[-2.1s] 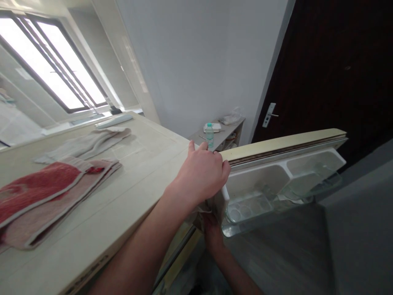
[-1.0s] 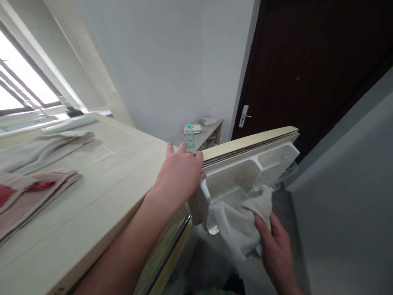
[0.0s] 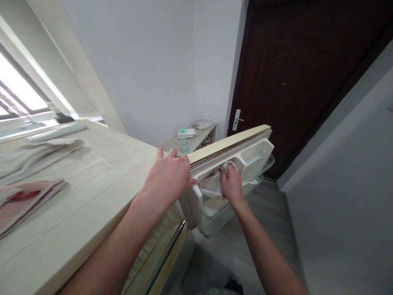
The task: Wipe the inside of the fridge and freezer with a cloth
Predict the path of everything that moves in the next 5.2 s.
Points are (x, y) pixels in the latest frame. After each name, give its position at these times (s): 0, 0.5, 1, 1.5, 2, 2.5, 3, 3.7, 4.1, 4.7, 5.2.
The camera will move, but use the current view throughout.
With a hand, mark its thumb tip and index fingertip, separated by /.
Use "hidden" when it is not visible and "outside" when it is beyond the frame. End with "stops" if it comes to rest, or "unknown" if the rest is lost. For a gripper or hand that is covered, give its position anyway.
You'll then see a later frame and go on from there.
white cleaning cloth: (215, 180) (221, 184) (215, 186) (203, 188) (218, 177) (199, 192) (241, 194) (253, 154) (253, 160) (258, 161) (256, 166)
left hand: (195, 180)/(185, 165) (197, 182)/(185, 166) (230, 154)/(206, 156) (228, 150)/(206, 156) (228, 151)/(206, 155) (227, 151)/(207, 153) (229, 151)/(207, 156) (228, 150)/(206, 156) (229, 151)/(207, 156) (231, 153)/(209, 157) (232, 153)/(210, 157)
right hand: (221, 173)/(218, 175) (224, 179)/(222, 180) (220, 181)/(217, 182) (204, 195)/(199, 197) (227, 171)/(222, 169) (201, 195)/(195, 196) (253, 177)/(251, 178) (255, 152)/(251, 151) (252, 158)/(247, 157) (263, 169)/(260, 173) (264, 172)/(261, 175)

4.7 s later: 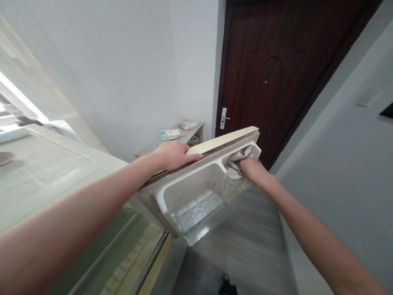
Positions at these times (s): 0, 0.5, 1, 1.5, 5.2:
white cleaning cloth: (238, 161) (237, 165) (210, 186) (204, 191) (243, 201)
left hand: (204, 155)/(183, 160) (204, 156)/(185, 160) (203, 154)/(183, 158) (202, 155)/(183, 159) (177, 266)/(178, 255)
right hand: (243, 169)/(241, 172) (244, 172)/(242, 175) (208, 199)/(202, 195) (202, 205)/(204, 208) (231, 208)/(224, 202)

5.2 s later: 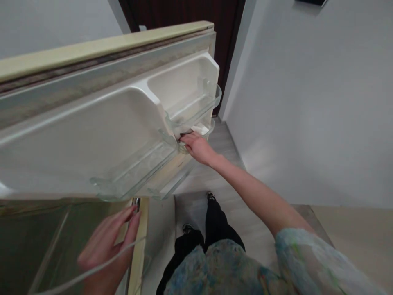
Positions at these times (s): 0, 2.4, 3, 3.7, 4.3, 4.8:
white cleaning cloth: (195, 133) hidden (220, 202) (146, 172) (140, 177) (144, 180)
left hand: (141, 219)/(137, 211) (175, 194)/(171, 193) (175, 195)/(171, 195) stops

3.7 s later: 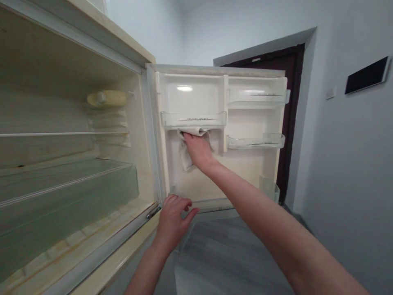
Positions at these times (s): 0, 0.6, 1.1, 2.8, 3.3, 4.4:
white cleaning cloth: (190, 147) (184, 149) (182, 162) hidden (262, 199) (255, 169)
right hand: (188, 141)/(183, 137) (183, 154)/(183, 155) (186, 168)/(185, 171) unknown

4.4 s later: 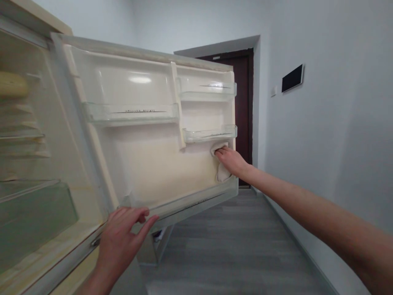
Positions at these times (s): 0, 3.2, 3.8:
white cleaning cloth: (220, 162) (249, 81) (240, 169)
right hand: (220, 159)/(218, 159) (245, 70)/(241, 73) (236, 159)/(235, 156)

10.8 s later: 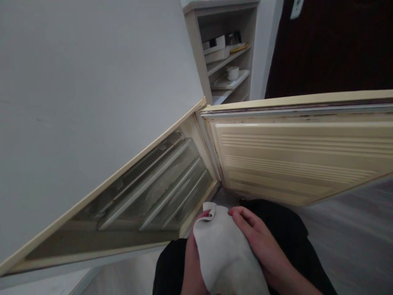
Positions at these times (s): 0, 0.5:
white cleaning cloth: (226, 250) (226, 263)
left hand: (212, 231)/(208, 215) (205, 226)/(203, 231)
right hand: (230, 212)/(227, 221) (245, 234)/(224, 261)

